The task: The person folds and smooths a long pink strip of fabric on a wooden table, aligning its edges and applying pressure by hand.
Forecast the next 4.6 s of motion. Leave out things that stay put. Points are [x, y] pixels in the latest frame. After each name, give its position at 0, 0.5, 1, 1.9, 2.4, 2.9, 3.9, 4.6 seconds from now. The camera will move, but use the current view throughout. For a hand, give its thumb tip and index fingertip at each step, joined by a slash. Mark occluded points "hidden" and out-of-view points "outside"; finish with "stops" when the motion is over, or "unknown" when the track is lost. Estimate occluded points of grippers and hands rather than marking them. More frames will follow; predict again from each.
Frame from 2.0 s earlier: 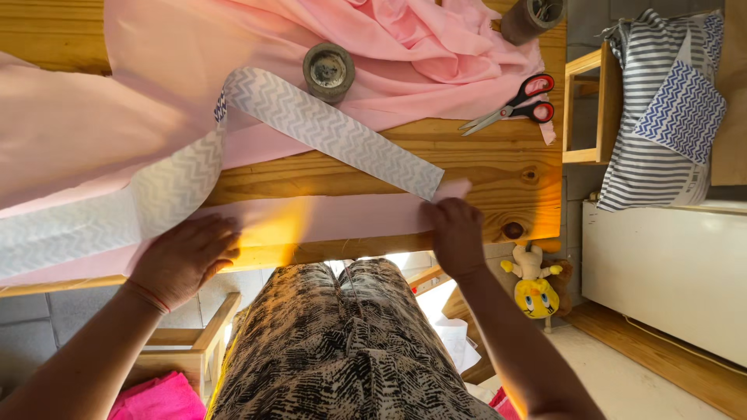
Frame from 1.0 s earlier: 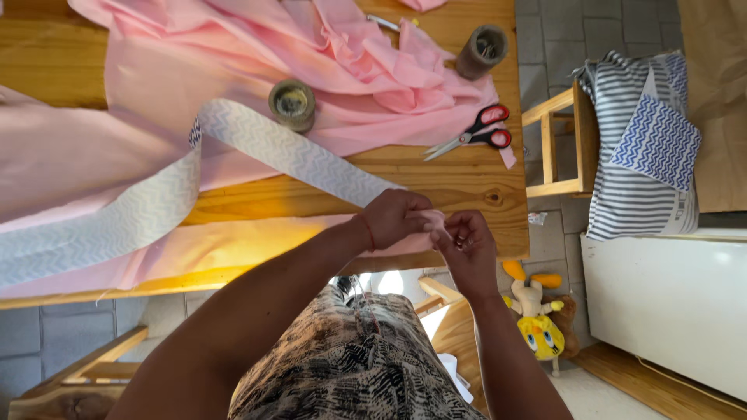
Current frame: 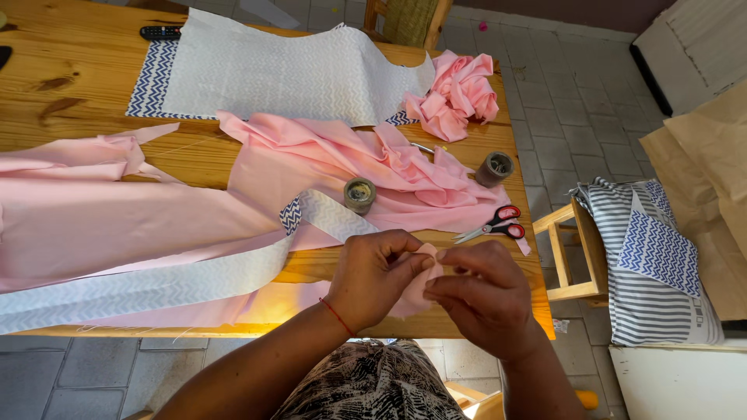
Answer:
long pink fabric strip: [286, 301] [267, 306] [263, 317] [268, 311] [275, 308] stops
left hand: [429, 259]/[425, 263] [416, 269]/[426, 269] [417, 298]/[424, 274] [429, 311]/[408, 263] [416, 281]/[412, 287] [422, 283]/[398, 302] [423, 279]/[423, 282] [425, 332]/[421, 287]
right hand: [429, 289]/[430, 288] [416, 271]/[420, 265] [417, 265]/[442, 241] [423, 262]/[434, 266] [444, 262]/[441, 251] [437, 266]/[440, 267] [451, 268]/[444, 259] [495, 254]/[498, 250]

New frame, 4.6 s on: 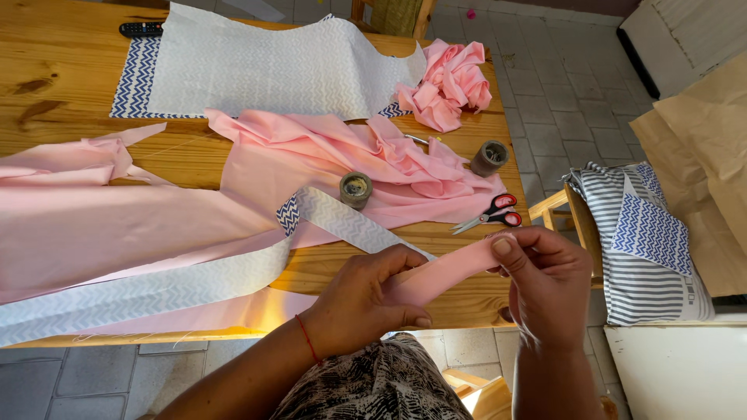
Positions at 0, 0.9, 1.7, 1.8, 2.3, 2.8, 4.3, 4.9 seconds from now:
long pink fabric strip: [286, 308] [296, 299] [293, 296] [288, 297] [274, 301] [275, 293] [296, 285] [293, 280]
left hand: [432, 324]/[426, 279] [417, 297]/[403, 306] [391, 277]/[387, 288] [391, 276]/[389, 287] [402, 312]/[394, 291] [396, 270]/[397, 274] [360, 284]/[355, 284] [408, 303]/[408, 295]
right hand: [499, 243]/[502, 239] [545, 234]/[551, 225] [553, 228]/[560, 219] [553, 227]/[561, 219] [586, 225]/[593, 222] [589, 219]/[594, 219] [458, 298]/[463, 295] [453, 301]/[458, 299]

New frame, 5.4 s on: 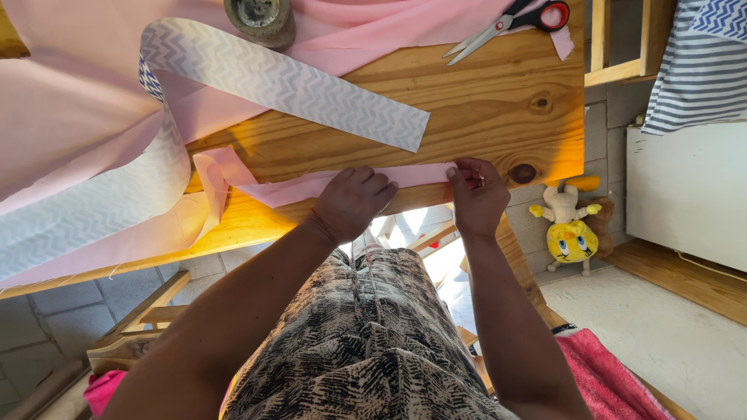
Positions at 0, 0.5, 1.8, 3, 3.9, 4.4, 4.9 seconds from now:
gray cylindrical fabric weight: [261, 18] [261, 18] [261, 18] [261, 18] [254, 16] [467, 141] [501, 173]
left hand: [389, 194]/[391, 189] [390, 195]/[394, 190] [371, 255]/[388, 193] [386, 234]/[409, 179] [388, 235]/[410, 180] [384, 234]/[408, 182] [393, 234]/[417, 181]
right hand: [452, 171]/[459, 163] [436, 193]/[432, 179] [392, 221]/[429, 177] [427, 209]/[440, 180] [248, 55]/outside [457, 168]/[482, 103] [486, 196]/[523, 144]

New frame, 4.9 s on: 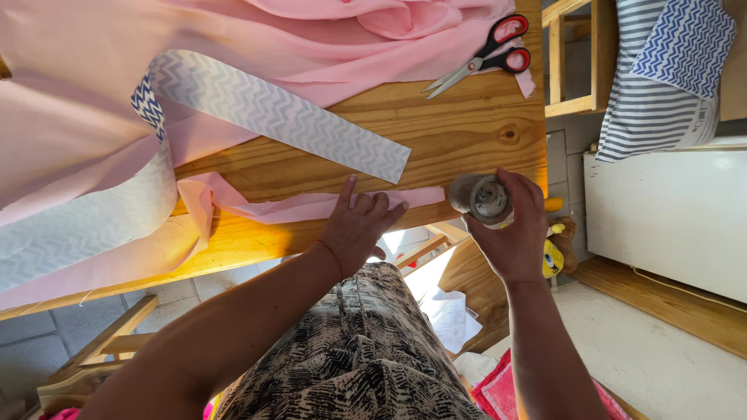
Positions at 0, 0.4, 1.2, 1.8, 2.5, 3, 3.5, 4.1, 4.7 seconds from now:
long pink fabric strip: [198, 201] [239, 194] [315, 206] [256, 223] [237, 217] stops
gray cylindrical fabric weight: [481, 197] [531, 207] [532, 169] stops
left hand: [380, 254]/[403, 204] [421, 244]/[446, 194] [465, 228]/[493, 179] [344, 225]/[335, 211] [320, 199]/[312, 199] [319, 198]/[308, 193] [317, 195]/[307, 193] [319, 201]/[309, 197] [318, 202]/[309, 197]
right hand: [468, 218]/[500, 172] [520, 225]/[561, 182] [524, 186]/[558, 144] [441, 209]/[441, 198] [425, 184]/[431, 180] [429, 198]/[433, 184] [427, 214]/[437, 187] [437, 207]/[441, 184] [432, 210]/[446, 182]

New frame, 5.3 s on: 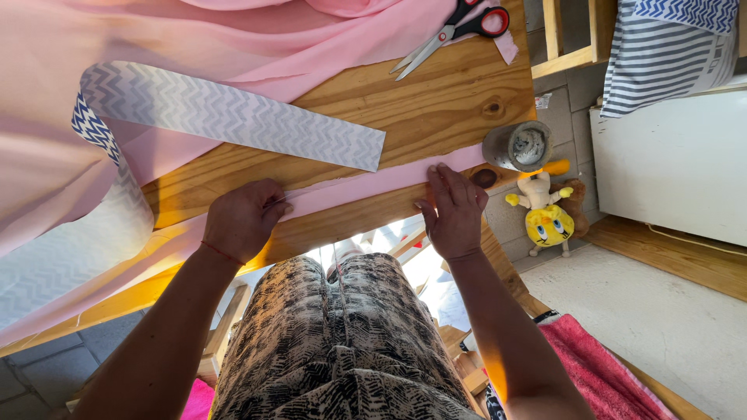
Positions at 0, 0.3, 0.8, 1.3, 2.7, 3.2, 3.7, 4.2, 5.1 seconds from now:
long pink fabric strip: [198, 231] [193, 233] [180, 238] [179, 238] [167, 244] [166, 244] [192, 233] [169, 246] [159, 251]
blue and white chevron fabric strip: [123, 174] [123, 174] [123, 174] [123, 174] [123, 174] [123, 174] [123, 174] [132, 198] [87, 5]
left hand: [286, 207]/[279, 204] [282, 212]/[274, 207] [274, 205]/[266, 200] [272, 206]/[262, 201] [265, 205]/[258, 200] [264, 206]/[256, 199] [159, 255]/[151, 235] [95, 237]/[73, 207] outside
right hand: [415, 201]/[430, 170] [415, 199]/[433, 167] [411, 201]/[424, 164] [407, 205]/[415, 168] [293, 269]/[293, 207] [294, 265]/[285, 209] [291, 266]/[274, 215] [294, 264]/[274, 217] [297, 260]/[276, 216]

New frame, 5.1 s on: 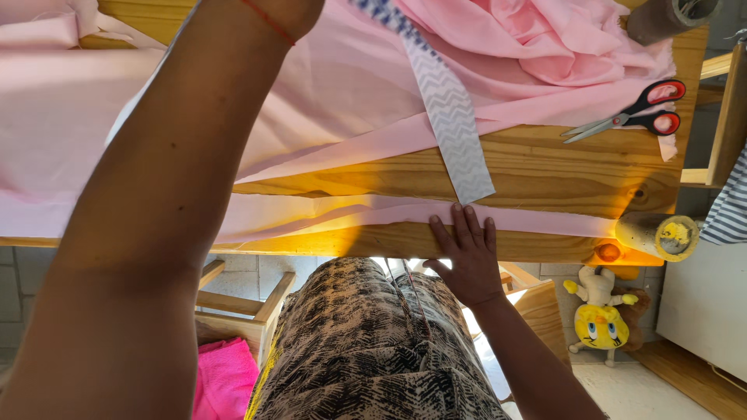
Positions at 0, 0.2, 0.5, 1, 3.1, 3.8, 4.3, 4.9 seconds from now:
long pink fabric strip: [321, 212] [324, 213] [329, 212] [299, 214] [265, 212] [301, 216] [302, 217] [296, 219]
blue and white chevron fabric strip: [391, 18] [390, 22] [359, 44] stops
left hand: [300, 50]/[315, 17] [339, 54]/outside [324, 244]/[311, 214] [215, 234]/[213, 234] [25, 157]/[10, 141] [390, 227]/[385, 199] [381, 225]/[384, 203] [374, 206]/[370, 211]
right hand: [423, 263]/[431, 218] [423, 264]/[431, 218] [421, 266]/[430, 217] [421, 266]/[428, 219] [406, 262]/[426, 214] [409, 260]/[429, 214] [409, 261]/[431, 214] [410, 241]/[430, 209]

